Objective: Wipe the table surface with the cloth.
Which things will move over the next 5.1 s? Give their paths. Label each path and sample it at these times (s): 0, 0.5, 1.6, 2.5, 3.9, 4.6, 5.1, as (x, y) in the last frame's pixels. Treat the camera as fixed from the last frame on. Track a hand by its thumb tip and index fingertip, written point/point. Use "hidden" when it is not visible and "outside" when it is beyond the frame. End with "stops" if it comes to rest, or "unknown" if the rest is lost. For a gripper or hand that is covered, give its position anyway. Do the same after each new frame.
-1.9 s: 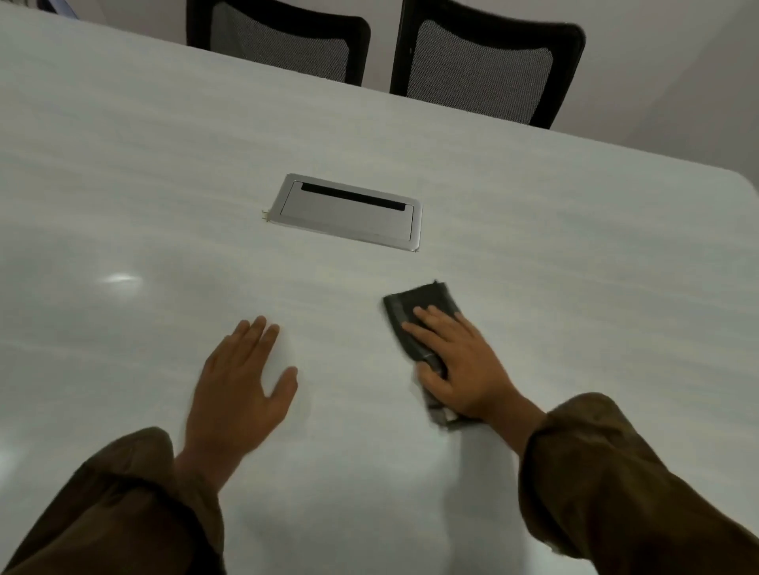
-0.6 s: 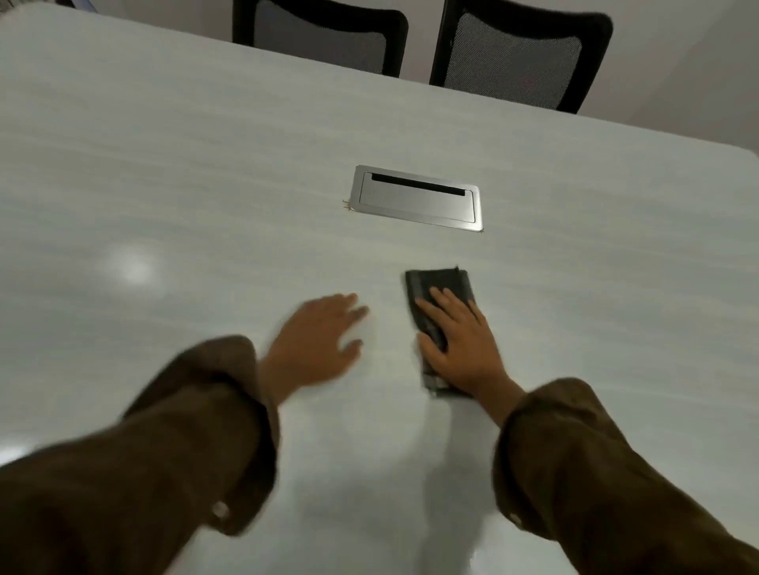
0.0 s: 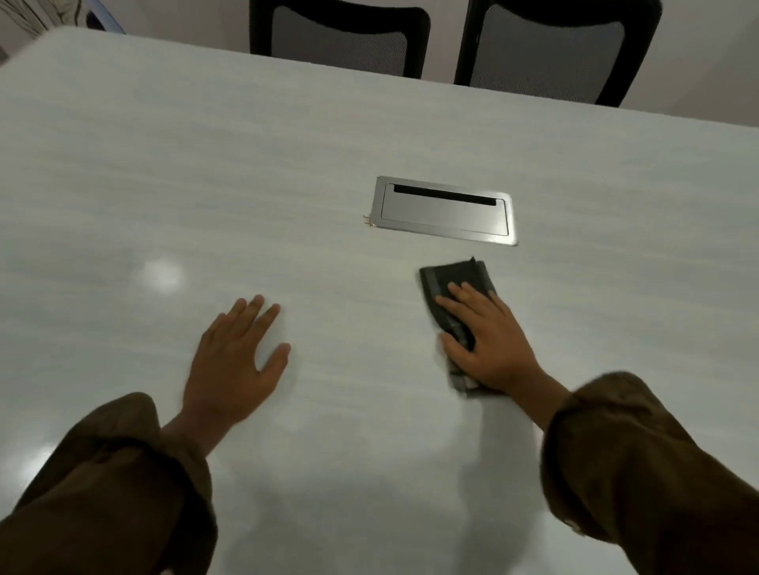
dark plaid cloth: (464, 325) (417, 322) (322, 331) (336, 173) (237, 263) (268, 193) (135, 255)
left hand: (285, 347)/(275, 308) (280, 343)/(271, 305) (234, 334)/(241, 309) (189, 301)/(177, 272) (69, 283)/(68, 253) (70, 281)/(69, 253) (62, 280)/(66, 254)
right hand: (443, 333)/(440, 295) (402, 333)/(393, 302) (294, 335)/(304, 295) (308, 171)/(327, 157) (203, 264)/(229, 236) (245, 196)/(263, 179) (109, 266)/(123, 237)

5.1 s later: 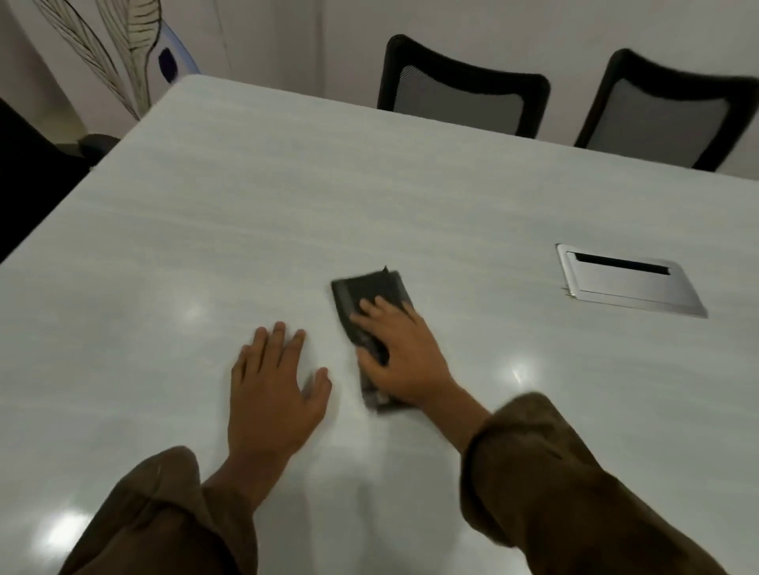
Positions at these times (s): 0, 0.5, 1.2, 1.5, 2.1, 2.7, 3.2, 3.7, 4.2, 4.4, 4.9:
dark plaid cloth: (377, 338) (357, 359) (396, 278) (328, 220) (287, 284) (234, 322) (261, 263) (224, 220) (200, 255) (124, 322) (125, 290)
left hand: (320, 371)/(296, 336) (269, 387)/(276, 337) (208, 348)/(215, 308) (207, 347)/(212, 308) (202, 354)/(214, 314) (62, 316)/(55, 287) (66, 316)/(54, 285) (65, 311)/(57, 284) (62, 317)/(57, 282) (24, 343)/(46, 289) (20, 337)/(37, 290)
right hand: (359, 352)/(354, 316) (329, 364)/(337, 326) (376, 283)/(387, 261) (295, 218)/(319, 206) (254, 286)/(278, 260) (202, 332)/(223, 295) (233, 274)/(249, 243) (186, 228)/(211, 205) (158, 257)/(196, 234) (93, 336)/(125, 302) (100, 301)/(119, 270)

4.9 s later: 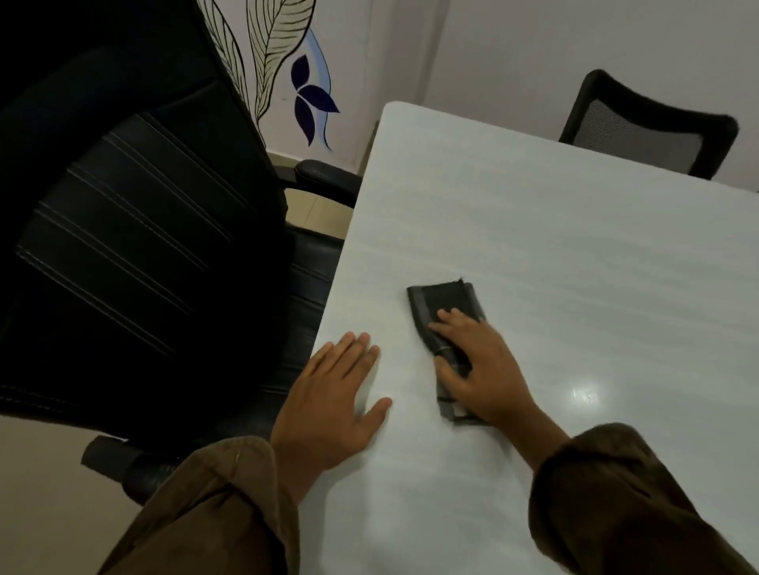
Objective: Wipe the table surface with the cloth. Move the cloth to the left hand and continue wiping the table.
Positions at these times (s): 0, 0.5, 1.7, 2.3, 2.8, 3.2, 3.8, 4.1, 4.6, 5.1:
dark plaid cloth: (453, 349) (405, 231) outside outside outside outside outside outside outside outside
left hand: (387, 396)/(374, 343) (388, 394)/(373, 341) outside outside outside outside outside outside outside outside
right hand: (436, 359)/(432, 324) (380, 236)/(384, 215) outside outside outside outside outside outside outside outside

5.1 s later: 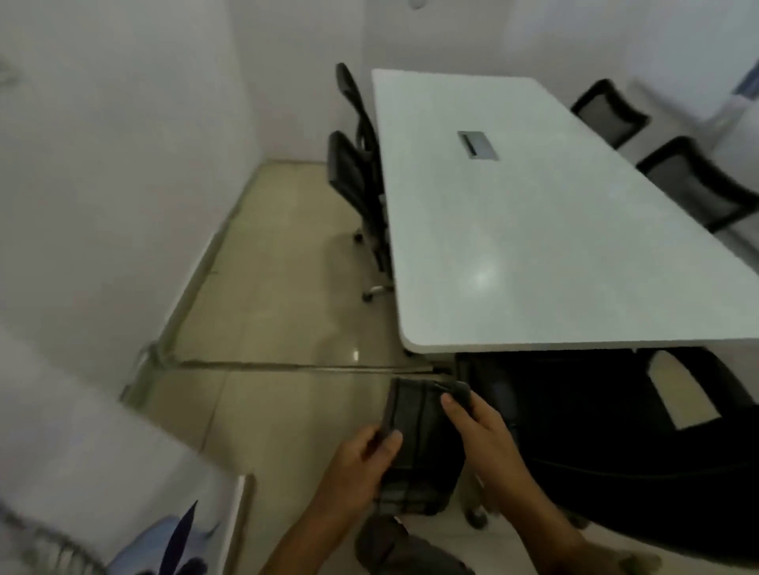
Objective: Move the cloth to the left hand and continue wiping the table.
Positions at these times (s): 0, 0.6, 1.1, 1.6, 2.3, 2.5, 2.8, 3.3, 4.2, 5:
dark plaid cloth: (423, 445) (445, 297) (459, 280) (498, 270) (502, 283) (517, 298) (447, 311) (450, 323) (530, 269) (423, 275)
left hand: (401, 436)/(405, 435) (430, 244)/(433, 241) (453, 292)/(473, 288) (479, 275)/(501, 283) (487, 290)/(512, 292) (514, 311)/(537, 305) (428, 319)/(455, 322) (428, 326)/(455, 337) (527, 278)/(545, 277) (410, 277)/(434, 285)
right hand: (440, 397)/(425, 392) (477, 302)/(499, 298) (472, 323)/(493, 317) (439, 307)/(461, 325) (424, 309)/(446, 327) (418, 307)/(446, 322) (401, 330)/(431, 329) (424, 350)/(433, 349) (427, 290)/(445, 309) (384, 288)/(412, 300)

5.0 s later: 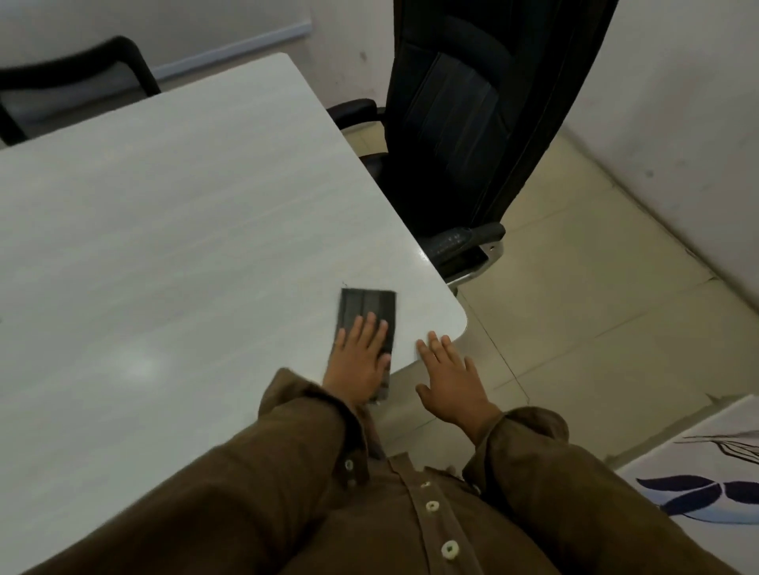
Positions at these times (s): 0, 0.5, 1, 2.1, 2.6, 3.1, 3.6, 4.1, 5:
dark plaid cloth: (364, 341) (292, 335) (201, 241) (189, 381) (166, 323) (213, 272) (193, 413) (140, 385) (180, 390)
left hand: (387, 351)/(378, 321) (314, 339)/(306, 312) (225, 242)/(212, 227) (221, 382)/(209, 355) (174, 348)/(184, 322) (237, 277)/(228, 258) (211, 436)/(213, 400) (151, 412)/(160, 378) (205, 409)/(206, 373)
right hand: (417, 382)/(421, 336) (342, 366)/(353, 328) (345, 356)/(350, 319) (302, 390)/(321, 354) (301, 368)/(327, 356) (304, 369)/(327, 356) (295, 377)/(322, 356) (276, 380)/(308, 357) (272, 380)/(306, 356)

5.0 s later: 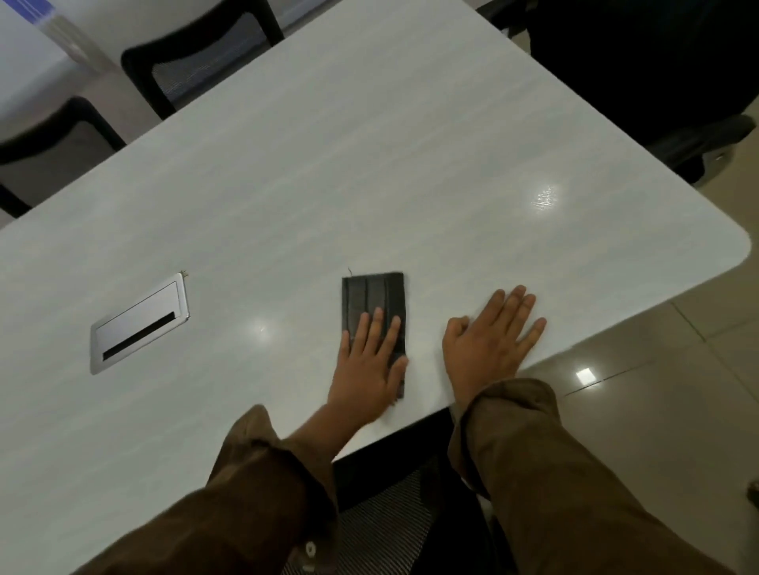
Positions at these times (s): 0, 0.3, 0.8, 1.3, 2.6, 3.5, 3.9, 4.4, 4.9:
dark plaid cloth: (374, 336) (330, 374) (349, 398) (281, 352) (282, 367) (243, 332) (241, 280) (228, 455) (207, 453)
left hand: (405, 356)/(393, 318) (361, 397)/(346, 353) (365, 434)/(366, 387) (286, 389)/(297, 354) (317, 370)/(297, 344) (243, 368)/(254, 334) (265, 290)/(256, 267) (242, 493)/(243, 449) (219, 490)/(223, 447)
right hand: (470, 326)/(507, 299) (465, 328)/(503, 301) (443, 345)/(470, 316) (424, 351)/(451, 326) (412, 354)/(435, 328) (351, 381)/(370, 351) (351, 380)/(369, 350) (348, 382)/(368, 356) (273, 430)/(286, 402)

